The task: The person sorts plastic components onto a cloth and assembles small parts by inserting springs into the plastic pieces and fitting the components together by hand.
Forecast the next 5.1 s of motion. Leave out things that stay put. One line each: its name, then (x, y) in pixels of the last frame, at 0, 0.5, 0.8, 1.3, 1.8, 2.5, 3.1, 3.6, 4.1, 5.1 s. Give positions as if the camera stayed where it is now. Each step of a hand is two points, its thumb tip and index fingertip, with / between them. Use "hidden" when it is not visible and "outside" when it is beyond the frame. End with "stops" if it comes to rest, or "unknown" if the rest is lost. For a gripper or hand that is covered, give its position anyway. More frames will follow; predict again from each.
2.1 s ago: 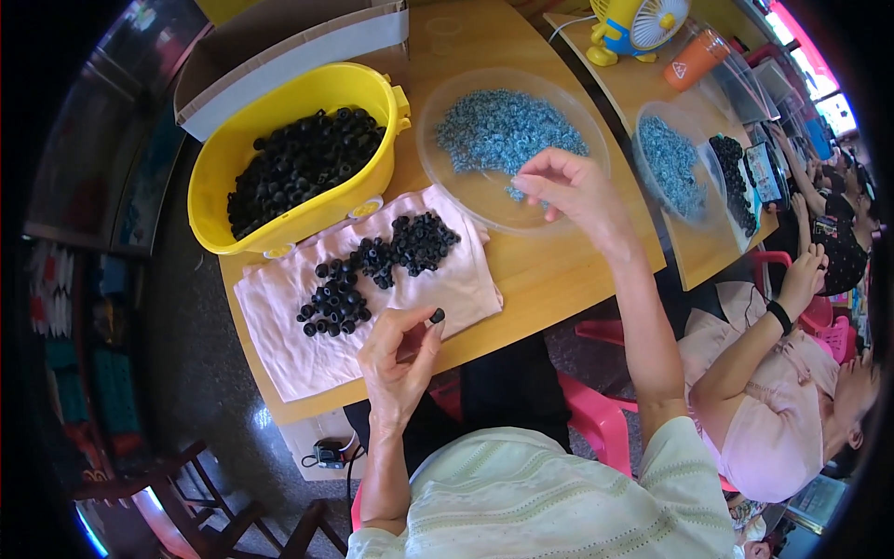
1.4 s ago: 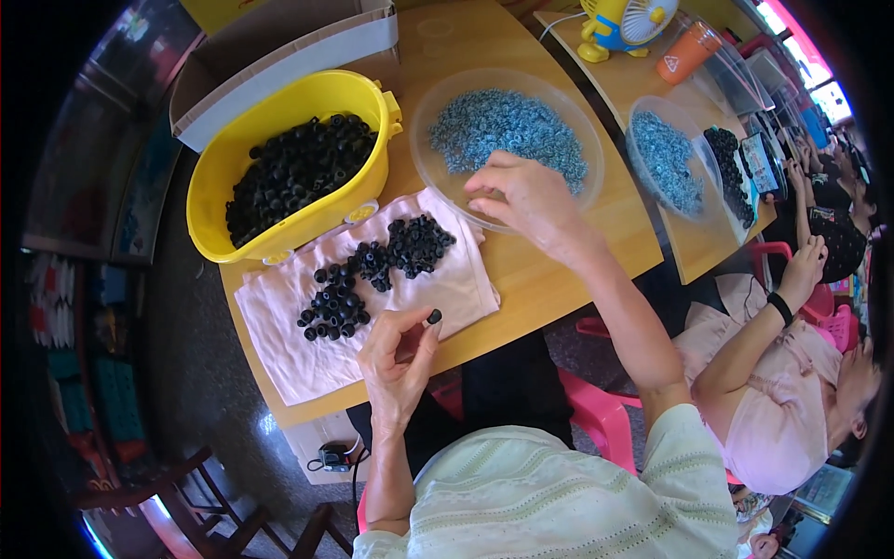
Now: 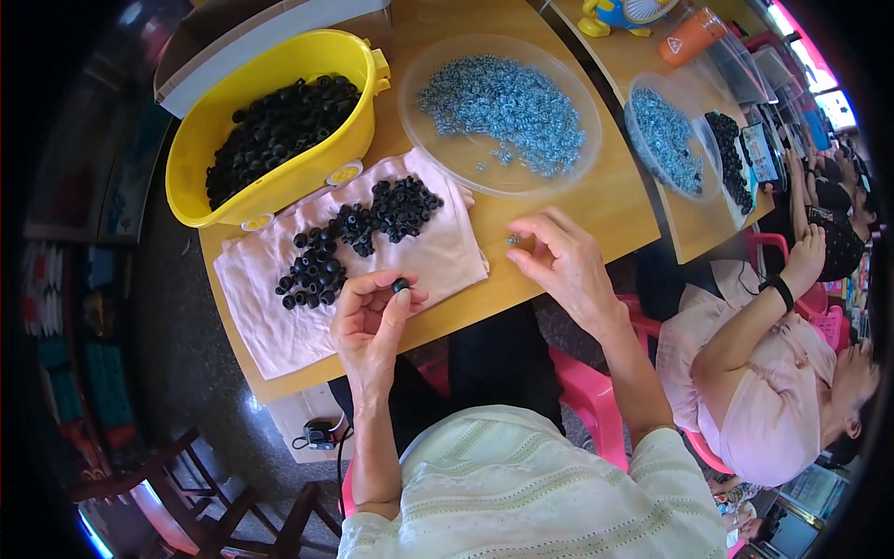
black plastic housing: (393, 285) (391, 284) (404, 285) (411, 290) (446, 311) (455, 325) (436, 317) (409, 309) (399, 327) (407, 333)
small metal spring: (513, 240) (527, 236) (526, 238) (518, 264) (507, 298) (460, 324) (443, 318) hidden hidden hidden
small metal spring: hidden hidden hidden (521, 238) (521, 238) (521, 238) (521, 238) (521, 238) (518, 239) (404, 243)
right hand: (520, 255)/(520, 232) (530, 254)/(533, 222) (531, 251)/(531, 222) (541, 255)/(549, 236) (512, 310)/(510, 290) (476, 334)/(471, 317) (459, 328)/(451, 312) (447, 327)/(416, 308) (528, 246)/(530, 229) (436, 248)/(424, 233)

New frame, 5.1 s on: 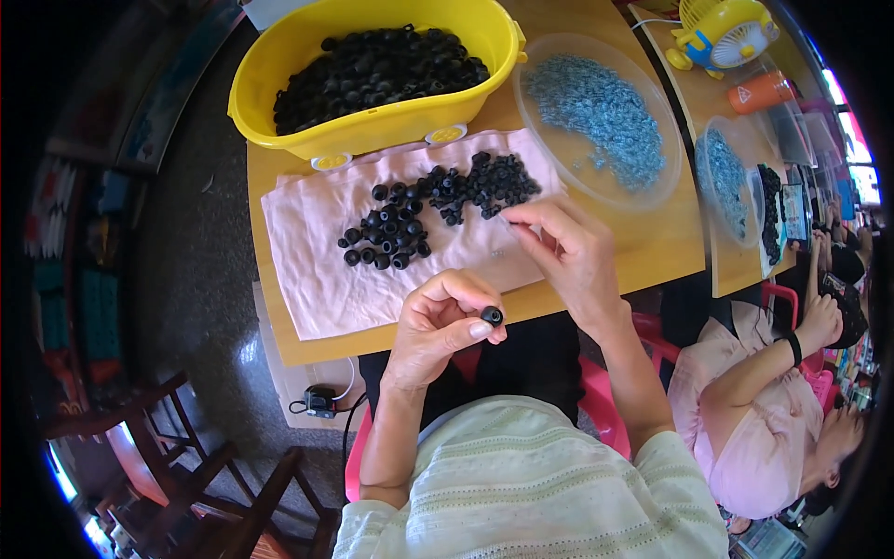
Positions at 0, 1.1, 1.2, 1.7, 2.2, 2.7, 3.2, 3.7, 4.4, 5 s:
black plastic housing: (492, 316) (470, 297) (481, 301) (515, 332) (518, 326) (520, 317) (522, 316) (520, 309) (534, 313) (536, 315)
small metal spring: (507, 222) (504, 254) stops
small black plastic plunger: hidden hidden hidden (536, 326) (534, 323) (536, 314) (537, 311) (528, 303) hidden hidden
left hand: (487, 329)/(484, 305) (464, 307)/(462, 288) (472, 312)/(468, 294) (503, 349)/(496, 318) (513, 342)/(504, 316) (516, 333)/(508, 307) (512, 329)/(509, 309) (511, 316)/(513, 301) (519, 317)/(514, 304) (524, 322)/(529, 300)
right hand: (523, 234)/(518, 216) (529, 248)/(517, 234) (531, 250)/(524, 237) (545, 332)/(546, 310) (539, 332)/(547, 315) (550, 321)/(549, 308) (548, 319)/(544, 304) (532, 328)/(536, 296) (539, 326)/(547, 296) (548, 327)/(545, 291)

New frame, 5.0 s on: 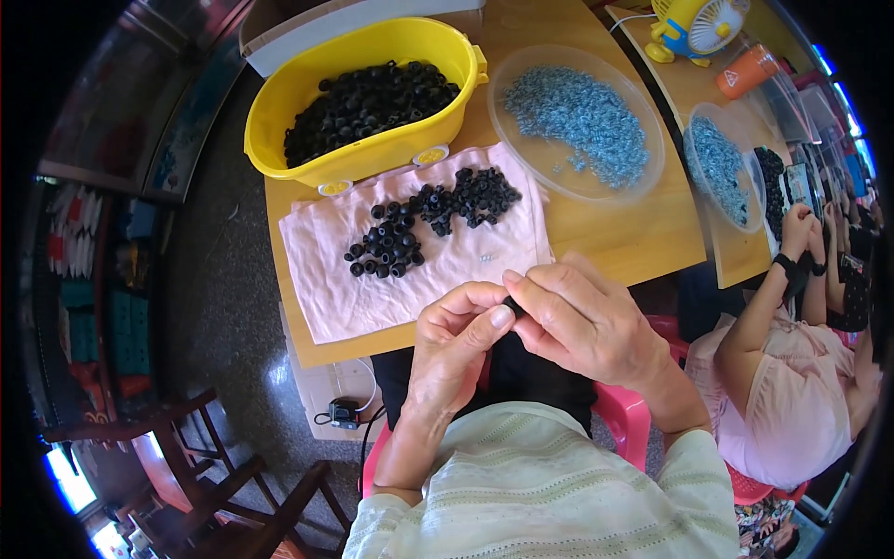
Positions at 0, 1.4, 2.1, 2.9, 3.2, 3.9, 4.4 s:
black plastic housing: hidden hidden (456, 289) (453, 299) (461, 306) (472, 310) (449, 309)
small metal spring: (486, 257) (486, 257) (478, 275) (466, 299) hidden hidden hidden
left hand: (501, 312)/(507, 293) (348, 106)/(338, 97) (453, 305)/(441, 274) (442, 309)/(443, 292) (445, 313)/(453, 296) (469, 316)/(464, 297) (443, 316)/(444, 301)
right hand: (527, 318)/(512, 281) (533, 294)/(524, 273) (503, 274)/(497, 263) (488, 309)/(483, 293) (484, 315)/(482, 301) (505, 300)/(497, 290) (571, 168)/(568, 164)

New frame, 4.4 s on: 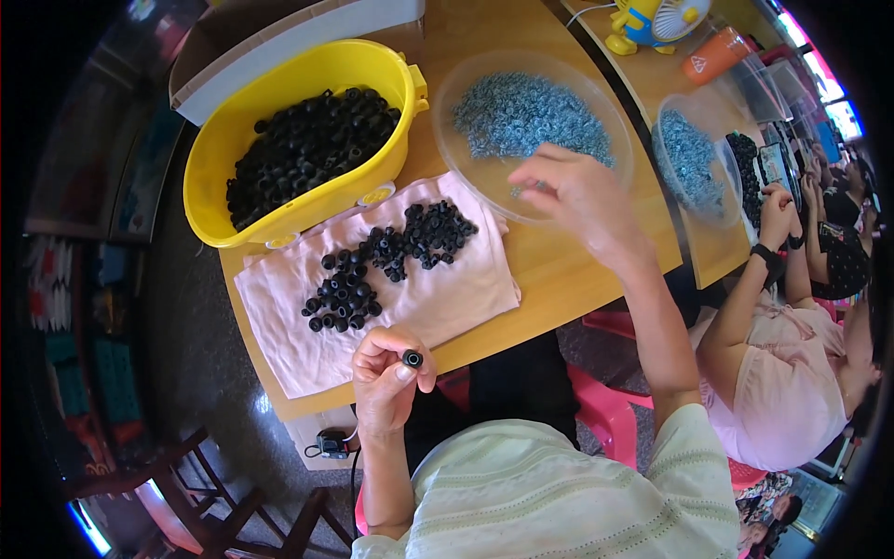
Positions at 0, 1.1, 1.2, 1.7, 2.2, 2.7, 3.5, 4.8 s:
black plastic housing: (412, 359) (418, 347) (416, 347) (416, 344) (411, 346) (446, 378) (443, 387) hidden
small black plastic plunger: hidden (447, 254) (445, 253) (458, 292) (457, 327) (457, 378) (446, 382) hidden
left hand: (407, 369)/(407, 351) (413, 356)/(412, 338) (412, 352)/(412, 339) (409, 354)/(409, 338) (401, 355)/(402, 340) (433, 395)/(434, 367) (433, 388)/(442, 372) (228, 31)/(218, 28)
right hand: (530, 189)/(526, 184) (458, 268)/(461, 254) (456, 264)/(459, 250) (472, 295)/(472, 278) (472, 300)/(460, 290) (474, 380)/(464, 364) (459, 409)/(437, 385) (495, 282)/(488, 229)

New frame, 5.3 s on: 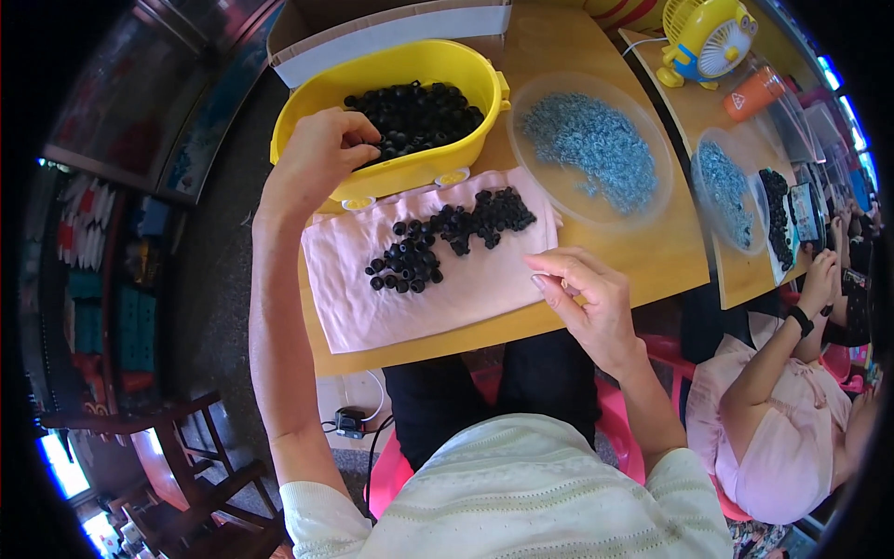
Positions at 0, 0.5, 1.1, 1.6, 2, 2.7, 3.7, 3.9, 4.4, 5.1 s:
black plastic housing: hidden hidden (494, 291) (488, 308) (488, 314) (505, 315) (486, 313) stops
small metal spring: hidden hidden hidden hidden (533, 288) (514, 311) hidden hidden hidden hidden
left hand: (370, 148)/(369, 135) (393, 133)/(384, 118) (493, 300)/(492, 277) (478, 319)/(480, 292) (482, 321)/(480, 299) (503, 329)/(483, 294) (489, 323)/(477, 303) (484, 321)/(473, 304) unknown
right hand: (546, 282)/(535, 257) (600, 198)/(600, 186) (588, 179)/(590, 172) (526, 278)/(524, 269) (535, 295)/(534, 282) (524, 323)/(528, 309) (513, 338)/(497, 315) (518, 305)/(505, 283) (496, 255)/(502, 237) (503, 256)/(501, 245)

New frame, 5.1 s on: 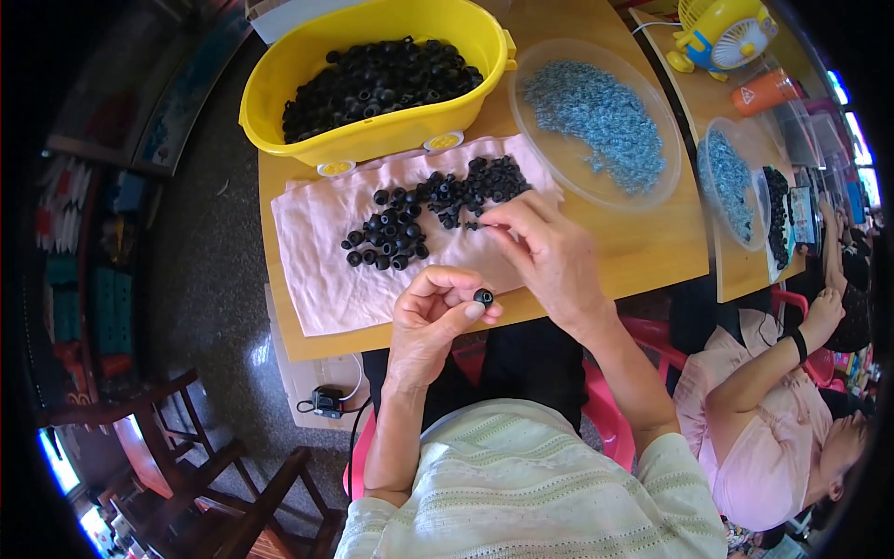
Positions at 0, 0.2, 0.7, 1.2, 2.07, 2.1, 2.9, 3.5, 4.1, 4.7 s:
black plastic housing: (483, 298) (484, 298) (478, 291) (487, 304) (492, 320) (491, 320) (493, 319) (510, 315) (509, 303) (509, 307)
small black plastic plunger: (472, 225) (470, 227) (502, 271) (509, 299) (501, 313) (500, 313) (499, 314) hidden hidden hidden
left hand: (478, 306)/(470, 285) (479, 309)/(473, 285) (471, 299)/(469, 279) (478, 316)/(473, 288) (481, 329)/(482, 302) (479, 328)/(481, 302) (480, 326)/(479, 309) (501, 328)/(503, 302) (500, 317)/(496, 296) (506, 322)/(498, 302)
right hand: (499, 231)/(498, 219) (483, 234)/(486, 223) (512, 283)/(504, 261) (524, 303)/(513, 285) (514, 321)/(502, 305) (514, 320)/(503, 305) (505, 343)/(497, 308) (525, 324)/(521, 301) (519, 317)/(520, 284) (522, 318)/(519, 285)

